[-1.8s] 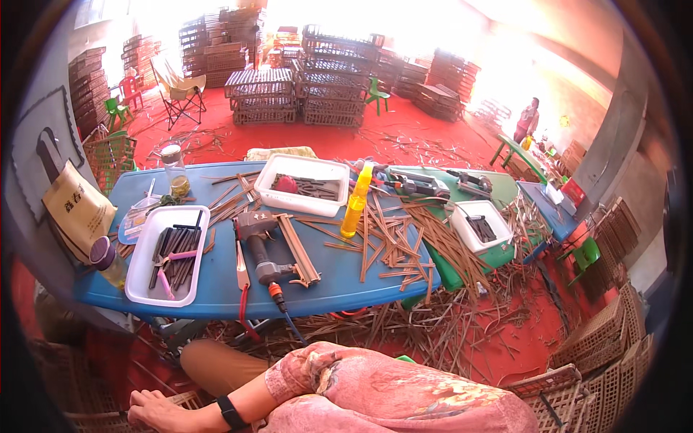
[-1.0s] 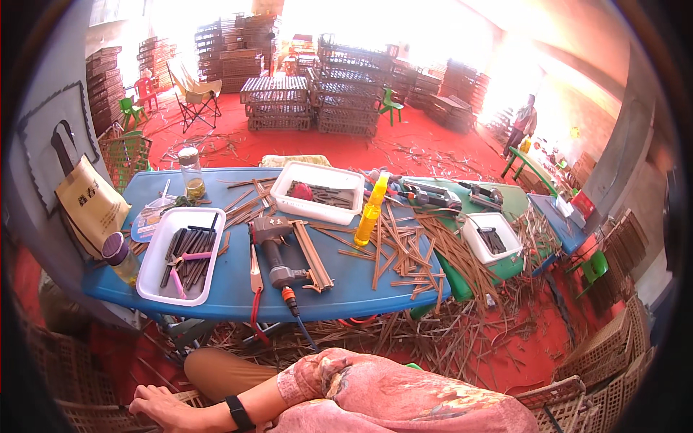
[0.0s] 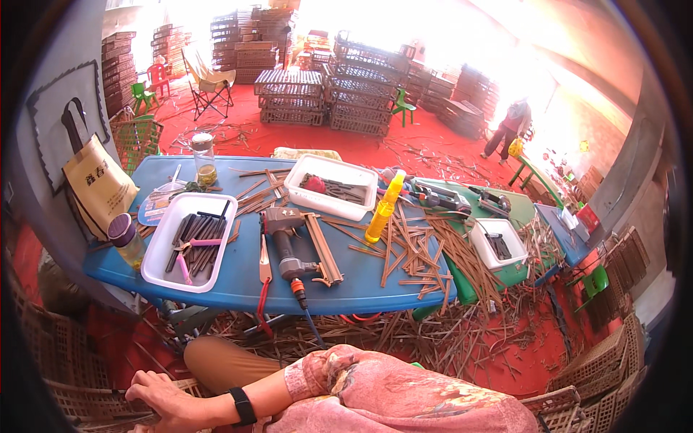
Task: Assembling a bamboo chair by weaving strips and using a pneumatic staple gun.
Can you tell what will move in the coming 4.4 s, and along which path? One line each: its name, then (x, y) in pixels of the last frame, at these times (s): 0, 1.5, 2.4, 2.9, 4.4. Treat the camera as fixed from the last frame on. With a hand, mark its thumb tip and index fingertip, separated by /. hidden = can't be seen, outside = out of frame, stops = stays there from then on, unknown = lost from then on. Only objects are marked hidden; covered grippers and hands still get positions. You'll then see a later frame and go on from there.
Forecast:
pneumatic staple gun: (288, 242) (288, 242) (288, 242) (288, 242) (305, 225)
woven lattice chair frame: (152, 409) (144, 419) (144, 421) (146, 428) outside
left hand: (149, 431)/(146, 425) (146, 427)/(147, 424) (145, 424)/(144, 423) (145, 427)/(142, 425) (153, 417)/(158, 420)
right hand: outside/(134, 396) (163, 429)/(134, 396) (162, 428)/(134, 393) (160, 429)/(132, 397) (295, 221)/(296, 202)

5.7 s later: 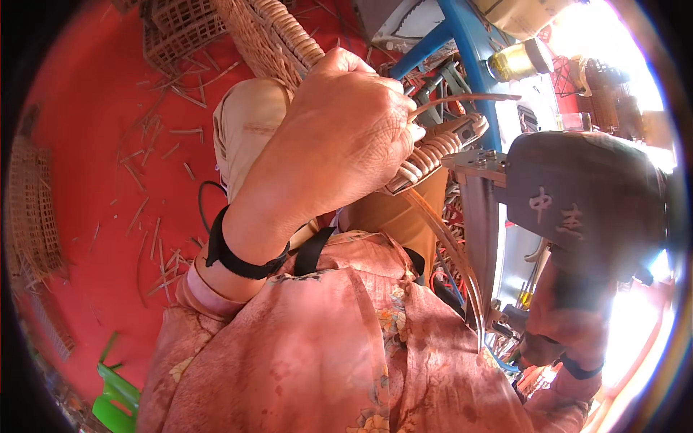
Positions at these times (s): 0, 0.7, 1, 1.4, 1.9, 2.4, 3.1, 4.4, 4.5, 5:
pneumatic staple gun: (574, 233) (582, 223) (574, 224) (559, 227) (536, 263) (521, 242) hidden (552, 261) stops
pink-handled pruning shears: (528, 134) (528, 134) (528, 134) (528, 134) (528, 134) (528, 134) (528, 134) (568, 115) (515, 108) (467, 139)
woven lattice chair frame: (298, 70) (302, 72) (302, 70) (299, 59) (364, 75) (383, 58) (375, 44) (406, 61) (406, 61) (345, 58)
brown weaving strip: (449, 100) (468, 100) (464, 116) (457, 122) (337, 47) (332, 86) (349, 95) (369, 60) (369, 60) (407, 80)
left hand: (409, 132)/(395, 126) (418, 127)/(400, 118) (411, 134)/(394, 132) (415, 133)/(402, 132) (407, 152)/(377, 140) (403, 143)/(371, 140) (415, 140)/(381, 138) (587, 93)/outside (462, 52)/outside (414, 114)/(404, 101)
right hand: (539, 329)/(550, 311) (533, 322)/(546, 293) (546, 309)/(547, 257) (554, 320)/(557, 266) (552, 286)/(559, 255) (528, 235)/(546, 240) (516, 126)/(516, 129) (564, 302)/(533, 96) (523, 228)/(525, 94) (502, 172)/(497, 109)

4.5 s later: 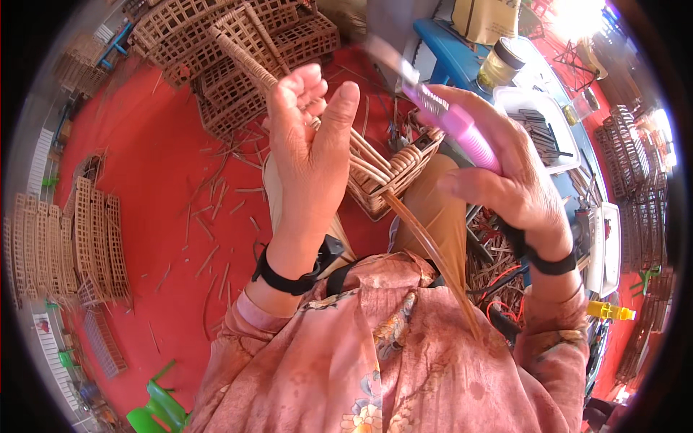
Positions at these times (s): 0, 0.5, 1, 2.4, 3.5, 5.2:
pink-handled pruning shears: (435, 106) (439, 144) (430, 152) (565, 142) (529, 138) (529, 138)
woven lattice chair frame: (309, 119) (310, 120) (315, 121) (355, 119) (317, 129) (266, 175)
brown weaving strip: (355, 152) (346, 120) (334, 161) (342, 130) (413, 121) (256, 176)
left hand: (352, 94)/(312, 67) (371, 139)/(369, 134) (386, 178)/(382, 160) (363, 172)/(363, 164) (390, 135)/(390, 115) (332, 154)/(325, 150)
right hand: (453, 185)/(428, 93) (482, 166)/(451, 115) (461, 160)/(440, 120) (545, 139)/(562, 135) (397, 159)/(402, 154) (327, 159)/(310, 174)

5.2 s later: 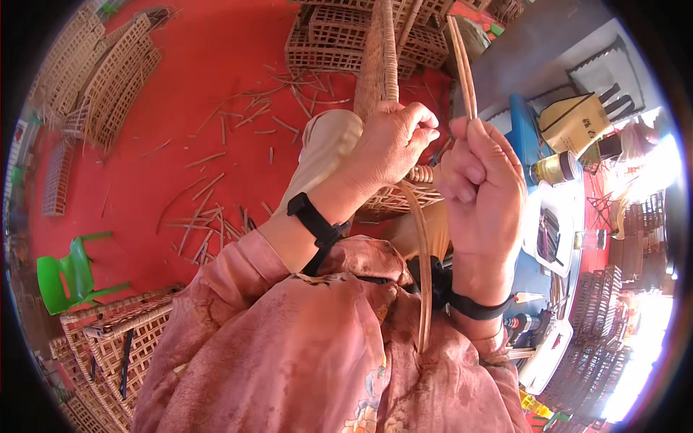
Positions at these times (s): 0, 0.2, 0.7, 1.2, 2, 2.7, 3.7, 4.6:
woven lattice chair frame: (379, 108) (380, 106) (383, 99) (391, 110) (403, 116) (419, 128) (455, 122) (441, 94)
brown weaving strip: (468, 97) (461, 88) (460, 72) (445, 89) (428, 179) (453, 164) (452, 173) (452, 172)
left hand: (433, 133)/(429, 127) (436, 128)/(430, 124) (427, 121)/(424, 118) (422, 177)/(421, 167) (417, 177)/(420, 155) (454, 162)/(450, 149) (479, 158)/(472, 151) (464, 165)/(458, 153)
right hand: (477, 128)/(458, 128) (473, 114)/(454, 115) (469, 82)/(452, 81) (449, 79)/(438, 77) (442, 200)/(433, 193) (458, 180)/(465, 173) (418, 212)/(415, 204) (442, 176)/(451, 174)

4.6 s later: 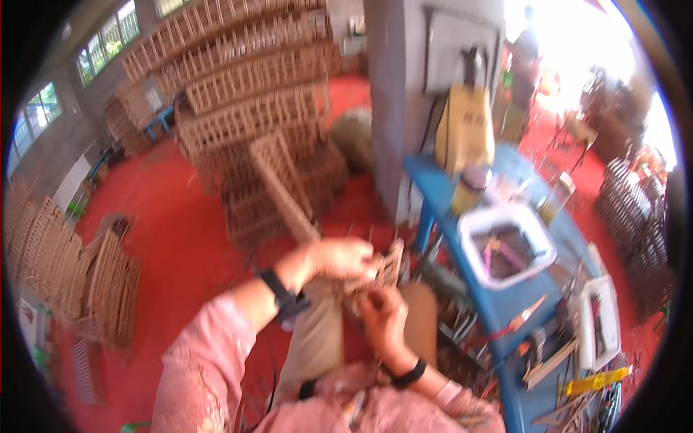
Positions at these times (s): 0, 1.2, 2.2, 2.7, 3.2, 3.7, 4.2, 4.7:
woven lattice chair frame: (319, 238) (320, 254) (311, 243) (308, 242) (319, 248) stops
brown weaving strip: (366, 290) (369, 305) (387, 321) (369, 300) (375, 290) (370, 294) stops
left hand: (371, 279)/(365, 270) (376, 275)/(372, 269) (376, 280)/(377, 273) (382, 285)/(384, 277) (372, 273)/(377, 271) stops
right hand: (359, 299)/(367, 291) (370, 307)/(377, 301) (393, 318)/(388, 304) (383, 314)/(391, 306) (378, 299)/(373, 297) (374, 301)/(371, 300) (372, 300)/(368, 297) (371, 293)/(368, 293)

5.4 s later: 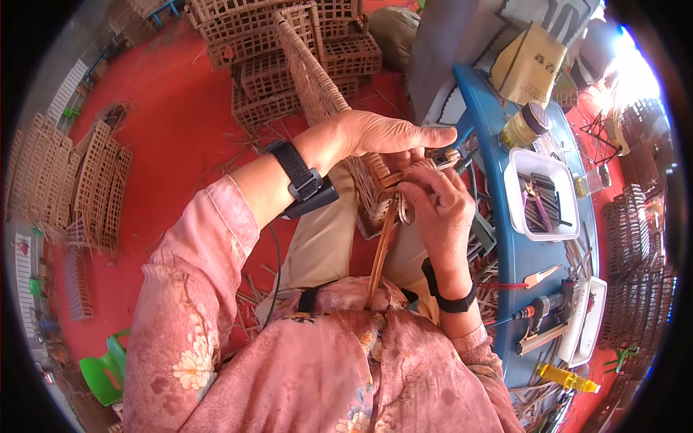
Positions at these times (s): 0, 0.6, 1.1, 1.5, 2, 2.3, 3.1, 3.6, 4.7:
woven lattice chair frame: (344, 128) (340, 129) (349, 126) (347, 130) (345, 131) (351, 124) (365, 117) (368, 129) (350, 130)
brown weaving strip: (403, 200) (425, 148) (422, 106) (408, 131) (399, 127) hidden hidden hidden (393, 208)
left hand: (457, 133)/(420, 173) (443, 150)/(428, 172) (423, 148)/(420, 148) (398, 151)/(385, 149) (395, 153)/(383, 139) (399, 151)/(394, 108) (401, 176)/(412, 161) (396, 193)/(407, 177) (450, 175)/(404, 178)
right hand: (410, 190)/(417, 175) (447, 107)/(449, 103) (444, 85)/(442, 79) (426, 192)/(428, 185) (402, 199)/(404, 172) (404, 197)/(407, 170) (406, 195)/(406, 159) (402, 213)/(408, 163) (384, 221)/(401, 198)

